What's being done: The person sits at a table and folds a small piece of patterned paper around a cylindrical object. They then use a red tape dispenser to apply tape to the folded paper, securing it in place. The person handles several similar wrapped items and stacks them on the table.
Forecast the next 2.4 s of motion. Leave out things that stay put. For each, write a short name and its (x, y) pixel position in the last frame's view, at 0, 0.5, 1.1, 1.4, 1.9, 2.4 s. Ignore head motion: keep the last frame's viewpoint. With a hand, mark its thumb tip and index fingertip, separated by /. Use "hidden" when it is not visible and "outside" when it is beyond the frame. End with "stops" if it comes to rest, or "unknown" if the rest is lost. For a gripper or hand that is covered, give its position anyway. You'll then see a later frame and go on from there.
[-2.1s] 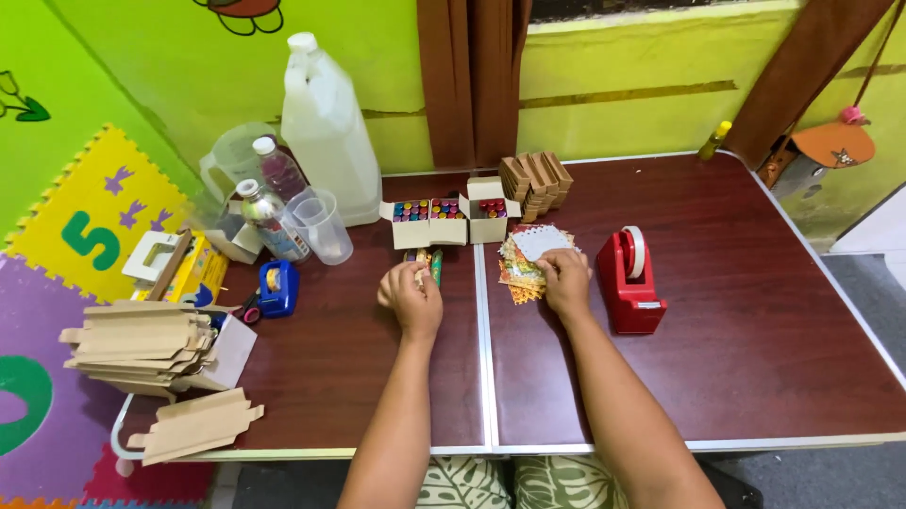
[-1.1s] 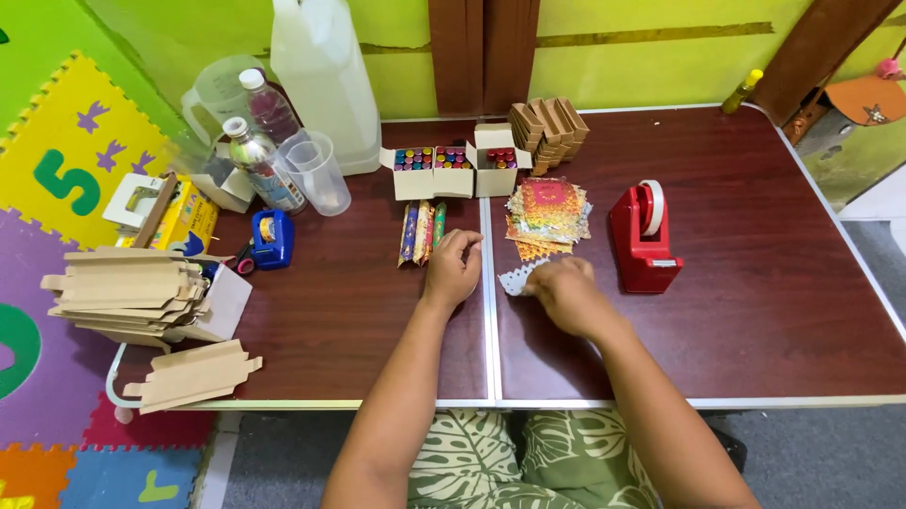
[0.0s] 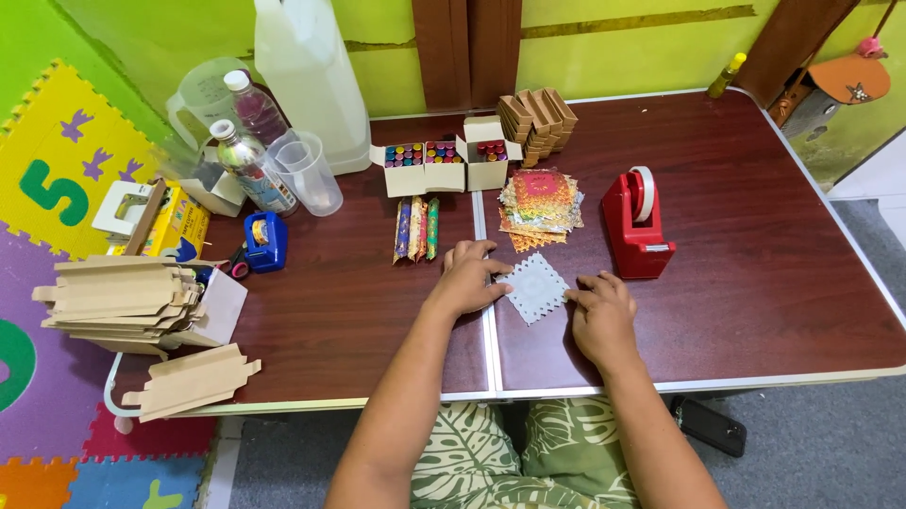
small vial with red cap: hidden hidden hidden hidden (488, 142) (525, 238)
left hand: (507, 292)/(508, 273) (502, 278)/(499, 265) (503, 265)/(499, 258) (499, 260)/(497, 253) (496, 256)/(494, 250) (515, 254)/(514, 231)
right hand: (582, 306)/(567, 299) (573, 303)/(575, 290) (516, 187)/(511, 180) (483, 152)/(486, 143) (482, 147)/(493, 145) (533, 233)/(533, 218)

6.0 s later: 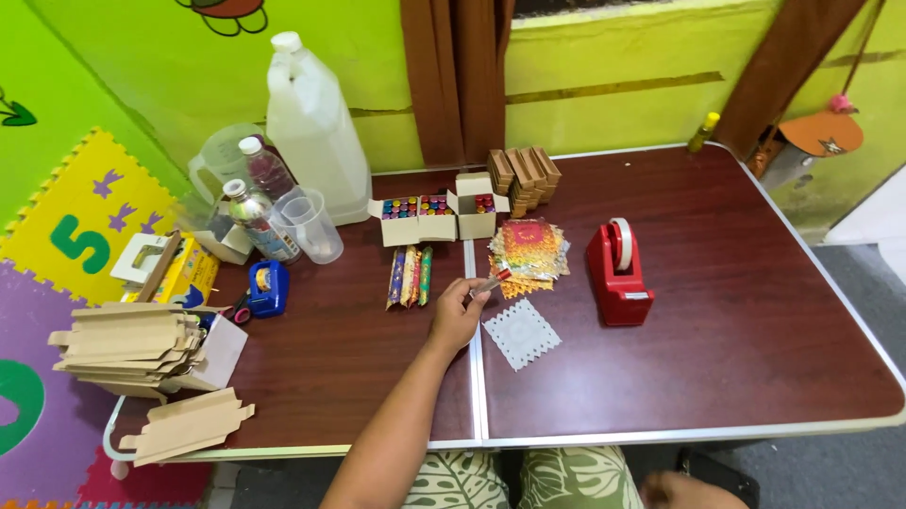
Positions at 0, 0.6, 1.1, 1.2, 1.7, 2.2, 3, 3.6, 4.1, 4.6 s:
small vial with red cap: (491, 283) (511, 298) (576, 301) (569, 310) (517, 348) (514, 363) stops
left hand: (485, 293)/(488, 282) (509, 314)/(506, 299) (521, 364)/(524, 334) (520, 366)/(523, 335) (492, 323)/(499, 316) (508, 370)/(511, 358) stops
right hand: (641, 508)/(640, 508) (507, 307)/(509, 299) (573, 298)/(570, 302) (565, 307)/(563, 309) (522, 357)/(515, 341) (521, 374)/(520, 359) (533, 375)/(529, 362) stops

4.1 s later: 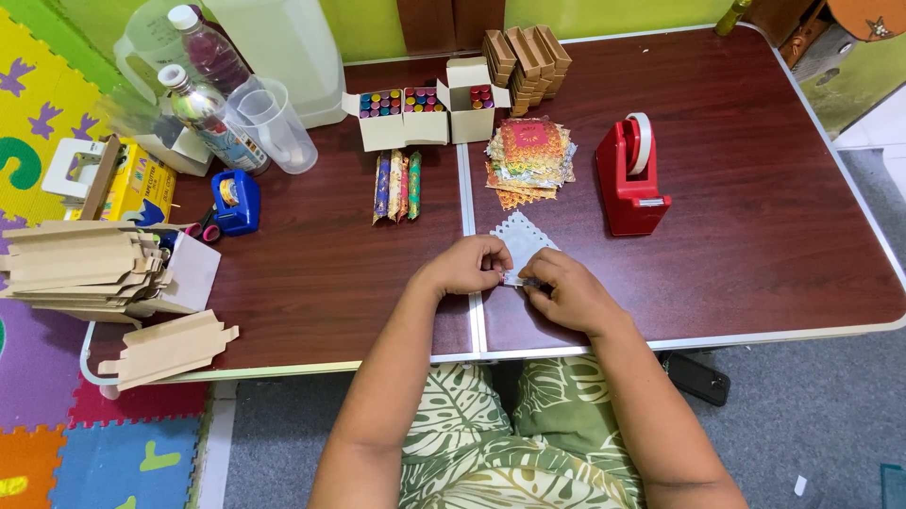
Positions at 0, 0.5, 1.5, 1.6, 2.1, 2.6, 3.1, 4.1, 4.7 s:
left hand: (499, 278)/(507, 273) (502, 281)/(508, 274) (503, 284)/(505, 275) (503, 284)/(505, 275) (513, 291)/(511, 272) (513, 283)/(509, 273) (514, 280)/(510, 270) (523, 280)/(511, 273) (521, 275)/(508, 275)

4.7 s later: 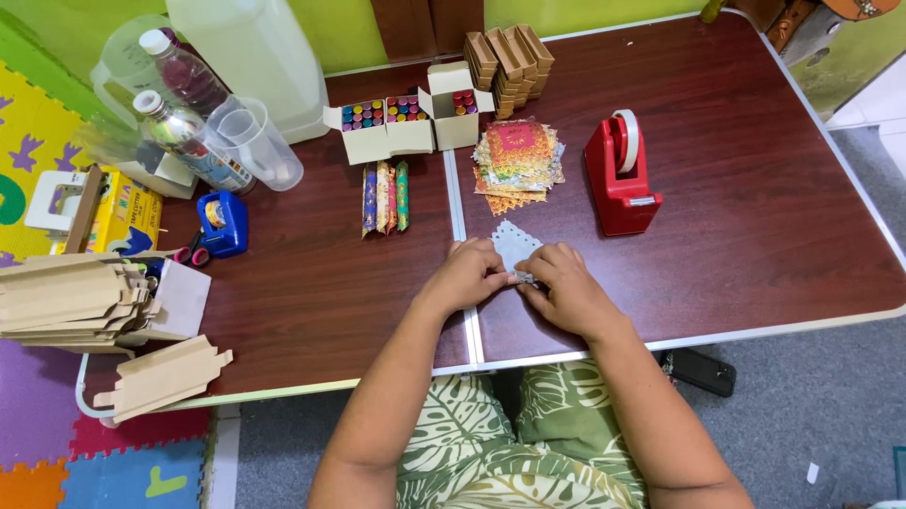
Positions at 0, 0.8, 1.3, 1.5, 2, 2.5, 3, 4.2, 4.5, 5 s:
left hand: (513, 280)/(500, 281) (503, 273)/(497, 279) (493, 279)/(502, 274) (494, 281)/(505, 276) (507, 288)/(506, 276) (510, 286)/(507, 277) (507, 285)/(505, 278) (508, 286)/(508, 271) (505, 281)/(505, 268) (507, 278)/(507, 265)
right hand: (523, 291)/(518, 271) (522, 286)/(519, 277) (525, 286)/(519, 274) (526, 287)/(519, 274) (528, 290)/(518, 273) (531, 287)/(528, 267) (530, 285)/(529, 270) (523, 281)/(521, 268) (524, 278)/(524, 267) (523, 271)/(524, 266)

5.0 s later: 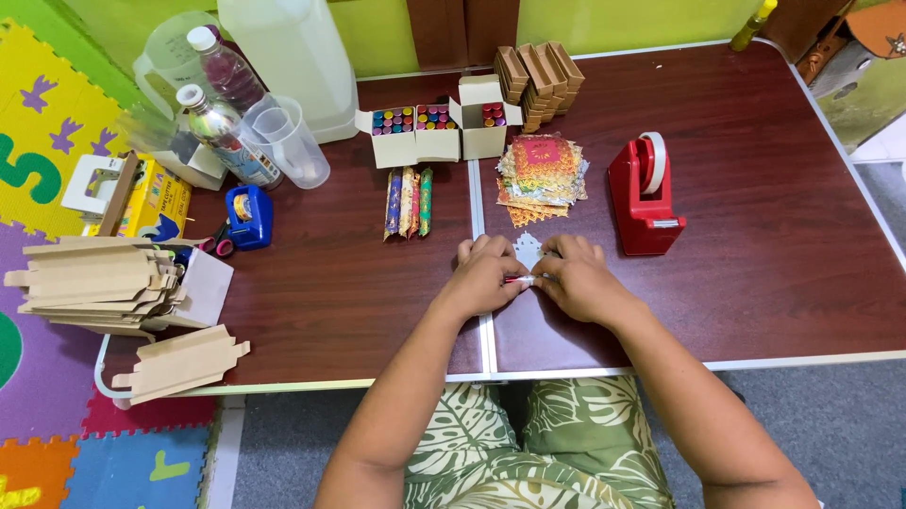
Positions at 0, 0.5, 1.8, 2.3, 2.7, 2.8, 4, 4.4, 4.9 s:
left hand: (522, 289)/(523, 277) (521, 289)/(522, 278) (522, 288)/(522, 280) (521, 284)/(520, 277) (502, 260)/(513, 253) (499, 263)/(514, 258) (522, 287)/(520, 280) (523, 287)/(521, 280) (521, 284)/(521, 272)
right hand: (539, 284)/(539, 278) (538, 286)/(538, 277) (535, 287)/(537, 278) (535, 285)/(536, 276) (536, 281)/(537, 274) (536, 282)/(537, 275) (567, 255)/(555, 245) (543, 278)/(541, 270) (538, 276)/(538, 270)

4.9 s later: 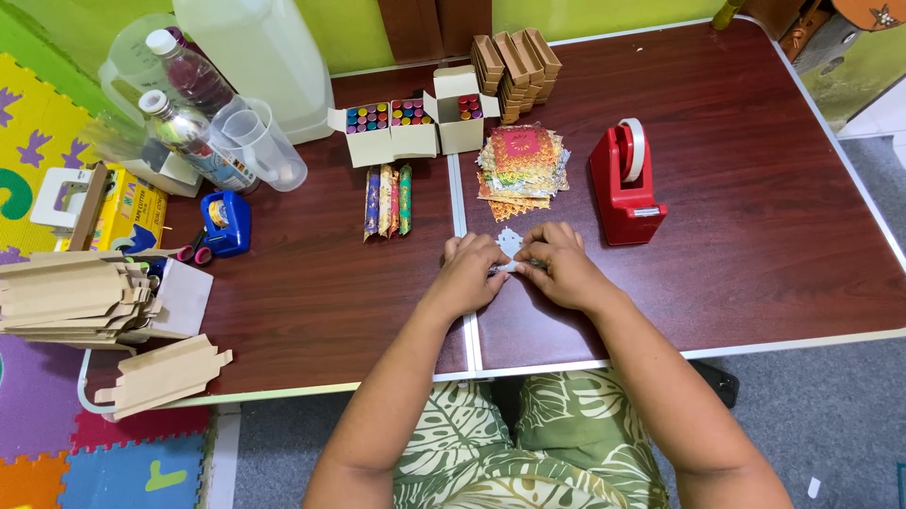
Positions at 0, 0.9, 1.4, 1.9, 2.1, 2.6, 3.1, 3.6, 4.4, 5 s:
left hand: (504, 279)/(505, 267) (503, 275)/(503, 264) (502, 272)/(500, 261) (502, 269)/(498, 261) (501, 264)/(497, 260) (500, 261)/(497, 248) (501, 263)/(498, 254) (502, 258)/(496, 253) (499, 259)/(498, 246) (501, 257)/(497, 230)
right hand: (521, 270)/(521, 264) (520, 274)/(520, 260) (521, 270)/(519, 257) (523, 270)/(520, 256) (522, 264)/(520, 253) (520, 259)/(519, 250) (521, 258)/(517, 249) (521, 256)/(520, 248) (520, 251)/(517, 240) (516, 254)/(511, 225)

